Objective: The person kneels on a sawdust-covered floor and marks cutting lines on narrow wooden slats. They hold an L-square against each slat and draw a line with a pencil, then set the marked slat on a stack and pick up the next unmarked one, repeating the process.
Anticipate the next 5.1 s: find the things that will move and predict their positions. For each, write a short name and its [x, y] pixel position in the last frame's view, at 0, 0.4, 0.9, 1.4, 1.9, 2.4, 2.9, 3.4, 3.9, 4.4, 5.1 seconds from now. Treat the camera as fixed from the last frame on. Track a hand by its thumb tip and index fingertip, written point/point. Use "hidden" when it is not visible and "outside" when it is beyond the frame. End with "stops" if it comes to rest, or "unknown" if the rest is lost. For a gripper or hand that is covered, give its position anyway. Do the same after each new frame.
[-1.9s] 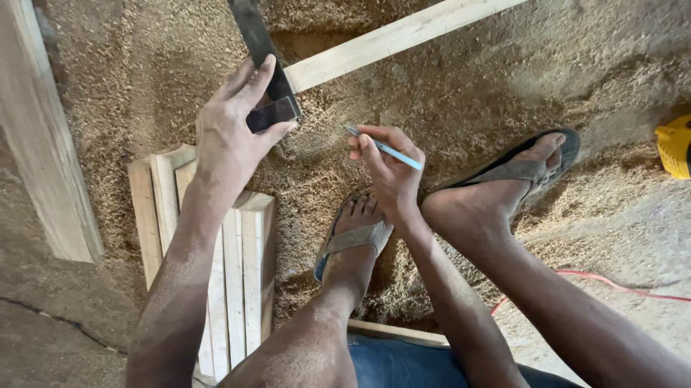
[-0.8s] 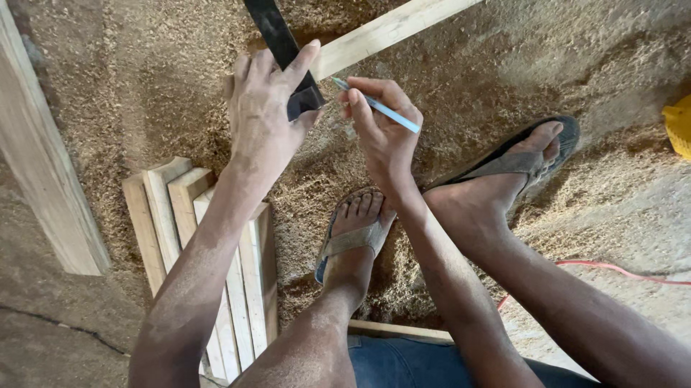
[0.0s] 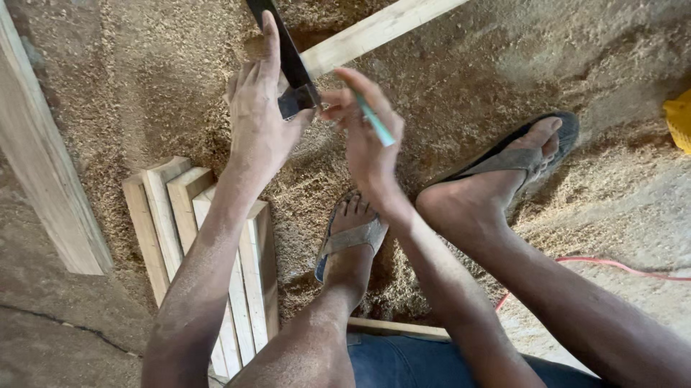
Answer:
black metal L-square: [289, 59] [290, 56] [299, 61] [300, 61] [301, 64] [303, 64] [298, 59] [291, 41] [291, 45] [292, 42] [339, 29]
light blue pencil: [373, 119] [335, 133] [342, 127] [344, 129] [348, 128] [351, 126] [371, 131] [360, 84] [353, 85] [391, 118] [418, 105]
long narrow wooden slat: [352, 42] [351, 41] [348, 43] [336, 52] [334, 53] [336, 53] [343, 48] [363, 35] [360, 37] [366, 35] [375, 30]
left hand: [306, 111]/[257, 21] [305, 100]/[258, 17] [310, 110]/[288, 29] [309, 113]/[290, 29] [311, 114]/[290, 32] [311, 113]/[292, 30] [322, 113]/[290, 29] [324, 111]/[290, 26] [322, 112]/[291, 26] [328, 112]/[290, 24] [364, 95]/[339, 0]
right hand: [343, 96]/[340, 75] [313, 100]/[309, 92] [316, 90]/[303, 102] [318, 95]/[306, 99] [319, 94]/[305, 102] [319, 95]/[306, 107] [366, 110]/[352, 96] [341, 63]/[336, 55] [334, 70]/[331, 62] [378, 100]/[373, 93] [410, 85]/[404, 76]

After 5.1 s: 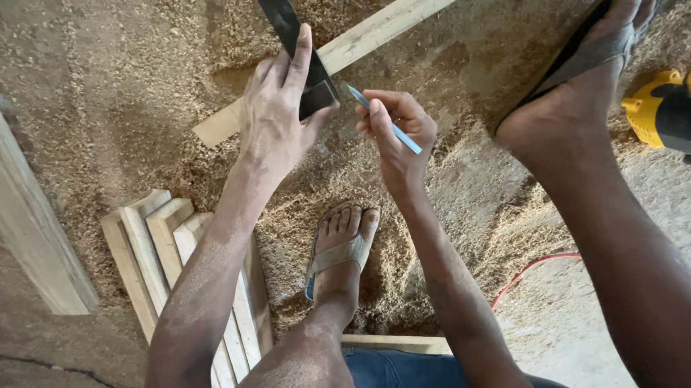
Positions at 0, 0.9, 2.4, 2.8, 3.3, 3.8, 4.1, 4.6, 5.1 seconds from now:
black metal L-square: [302, 56] [298, 54] [295, 55] [297, 54] [300, 59] [289, 46] [289, 38] [338, 27] [334, 23]
light blue pencil: [385, 121] [368, 100] [375, 122] [366, 85] [363, 86] [432, 104] [438, 88] [421, 82] [385, 100]
long narrow wooden slat: [337, 54] [335, 54] [334, 56] [333, 54] [329, 56] [335, 52] [338, 50] [368, 34] [366, 34]
left hand: [334, 115]/[298, 30] [318, 120]/[301, 35] [322, 115]/[300, 34] [320, 117]/[301, 34] [322, 116]/[302, 37] [322, 114]/[299, 38] [329, 115]/[304, 38] [357, 95]/[349, 5] [352, 85]/[349, 6]
right hand: [376, 103]/[369, 94] [353, 79]/[348, 70] [365, 96]/[363, 83] [350, 74]/[344, 62] [347, 75]/[339, 69] [425, 91]/[413, 70] [434, 74]/[422, 54] [419, 66]/[414, 55] [361, 74]/[370, 55]

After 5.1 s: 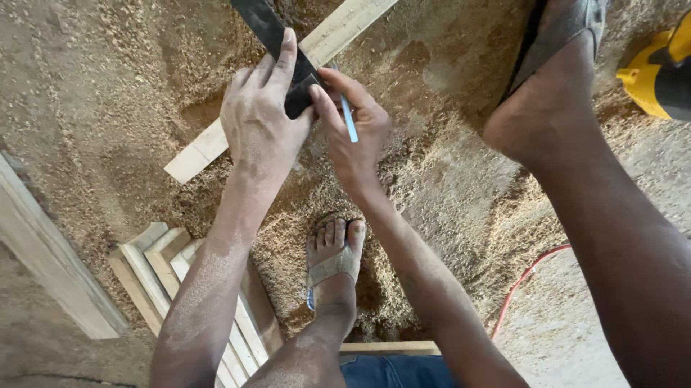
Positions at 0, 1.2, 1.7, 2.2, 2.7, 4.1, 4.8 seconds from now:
black metal L-square: [279, 47] [286, 42] [279, 32] [274, 27] [270, 26] [281, 27] [281, 27]
light blue pencil: [347, 113] [354, 107] [350, 104] [344, 103] [346, 100] [352, 58] [379, 85]
long narrow wooden slat: [313, 52] [318, 44] [321, 44] [322, 42] [321, 43] [324, 29] [324, 36]
right hand: [316, 92]/[324, 71] [326, 80]/[327, 64] [324, 80]/[323, 65] [319, 85]/[321, 68] [317, 77]/[319, 63] [328, 44]/[326, 38] [356, 66]/[355, 70]

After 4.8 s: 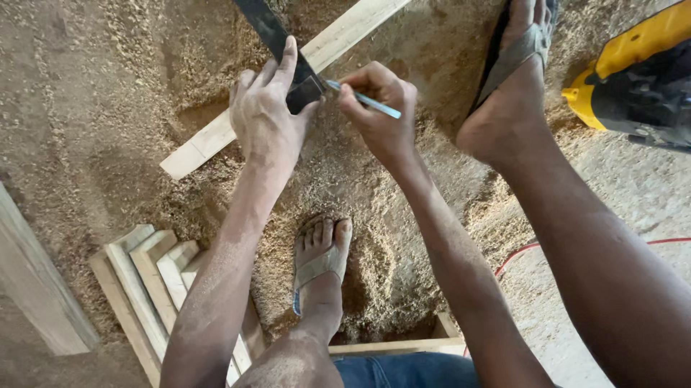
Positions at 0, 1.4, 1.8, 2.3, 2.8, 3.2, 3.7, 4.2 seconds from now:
black metal L-square: [278, 45] [215, 145] [216, 138] [223, 141] [214, 148] [225, 139] [241, 123] [235, 123]
light blue pencil: [364, 99] [360, 148] [314, 132] [561, 268] [531, 268] [509, 266] [509, 267] [505, 271]
long narrow wooden slat: [315, 55] [326, 88] [335, 76] [333, 92] [334, 98] [321, 108] [305, 129] [300, 135]
left hand: [312, 110]/[286, 42] [280, 191]/[238, 146] [275, 188]/[241, 142] [290, 195]/[246, 156] [284, 200]/[243, 169] [296, 190]/[253, 164] [305, 184]/[272, 137] [303, 186]/[267, 142]
right hand: [344, 81]/[343, 85] [348, 179]/[332, 150] [312, 157]/[280, 131] [528, 249]/[536, 225] [502, 248]/[509, 229] [491, 261]/[499, 243] [488, 280]/[496, 264] [485, 287]/[494, 271]

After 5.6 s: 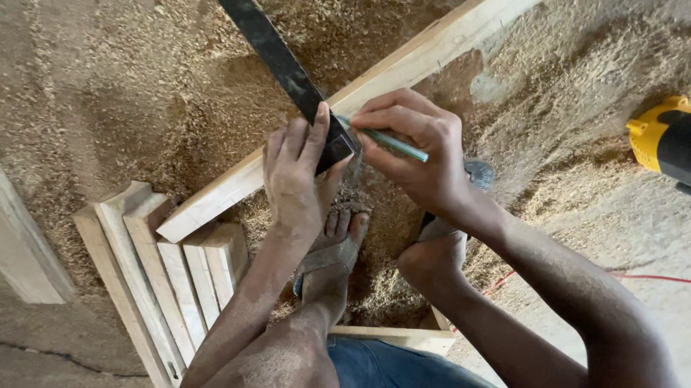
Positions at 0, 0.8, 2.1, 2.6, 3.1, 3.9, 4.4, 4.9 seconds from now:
black metal L-square: [292, 81] [298, 89] [296, 77] [285, 68] [316, 47] [326, 40] [324, 33] [322, 31]
light blue pencil: [384, 139] [381, 135] [455, 124] [376, 135] [405, 126] [418, 120] [413, 113] [450, 110]
long narrow wooden slat: [348, 102] [340, 109] [346, 107] [343, 106] [369, 92] [381, 86] [376, 83] [382, 81]
left hand: [348, 162]/[322, 104] [346, 163]/[323, 107] [353, 160]/[326, 106] [338, 163]/[322, 104] [366, 150]/[357, 85] [378, 137]/[371, 74] [372, 140]/[367, 66] [383, 135]/[365, 72]
right hand: [365, 129]/[358, 117] [362, 131]/[358, 114] [438, 113]/[436, 112] [347, 144]/[357, 150] [370, 131]/[364, 131] [381, 126]/[375, 132] [375, 121]/[373, 129] [425, 99]/[405, 117]

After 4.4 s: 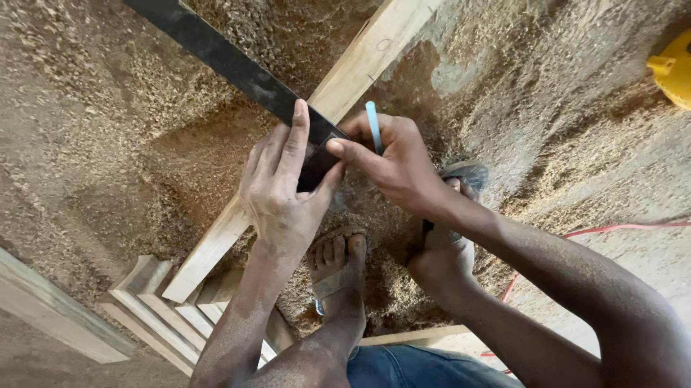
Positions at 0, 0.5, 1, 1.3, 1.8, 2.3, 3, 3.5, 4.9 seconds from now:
black metal L-square: [248, 78] [243, 78] [241, 76] [241, 78] [241, 76] [250, 80] [281, 35] [274, 23] [271, 40]
light blue pencil: [374, 126] [406, 121] [383, 123] [381, 128] [441, 173] outside [473, 129] [395, 119] [433, 144]
long narrow wooden slat: [322, 111] [327, 107] [326, 100] [326, 102] [324, 107] [334, 94] [358, 60] [375, 26] [370, 44]
left hand: [339, 164]/[299, 103] [349, 158]/[301, 108] [353, 159]/[301, 109] [350, 160]/[301, 110] [352, 158]/[304, 113] [345, 155]/[300, 109] [373, 124]/[330, 59] [346, 139]/[322, 55] [348, 145]/[319, 76]
right hand: [333, 149]/[337, 153] [371, 123]/[364, 138] [353, 115]/[347, 107] [354, 124]/[348, 112] [415, 172]/[407, 167] [631, 291]/[602, 261] [447, 115]/[422, 103] [361, 104]/[360, 89] [407, 114]/[391, 81]

